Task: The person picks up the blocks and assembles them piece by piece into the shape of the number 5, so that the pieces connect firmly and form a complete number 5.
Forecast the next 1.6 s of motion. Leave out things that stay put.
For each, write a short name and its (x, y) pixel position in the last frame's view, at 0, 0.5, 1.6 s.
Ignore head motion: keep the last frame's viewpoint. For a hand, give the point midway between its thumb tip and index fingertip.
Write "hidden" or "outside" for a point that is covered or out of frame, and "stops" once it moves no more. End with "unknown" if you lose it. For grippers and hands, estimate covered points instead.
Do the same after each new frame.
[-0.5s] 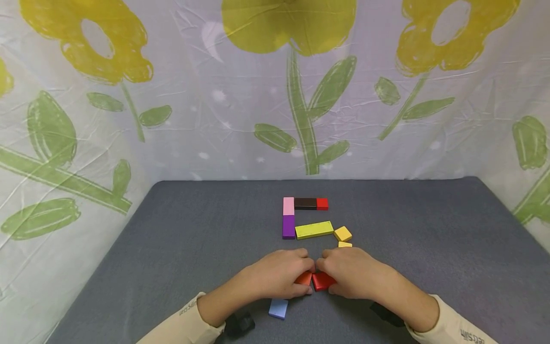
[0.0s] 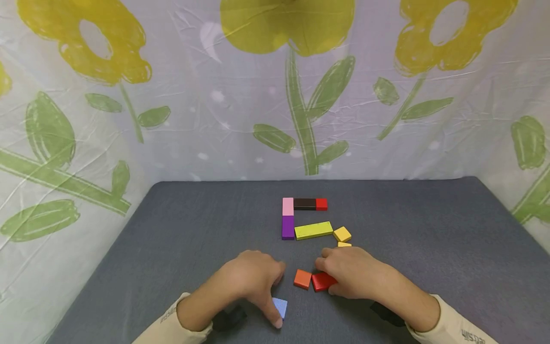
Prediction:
light blue square block: (279, 309) (278, 289) (289, 268)
left hand: (273, 301) (271, 291) (287, 271)

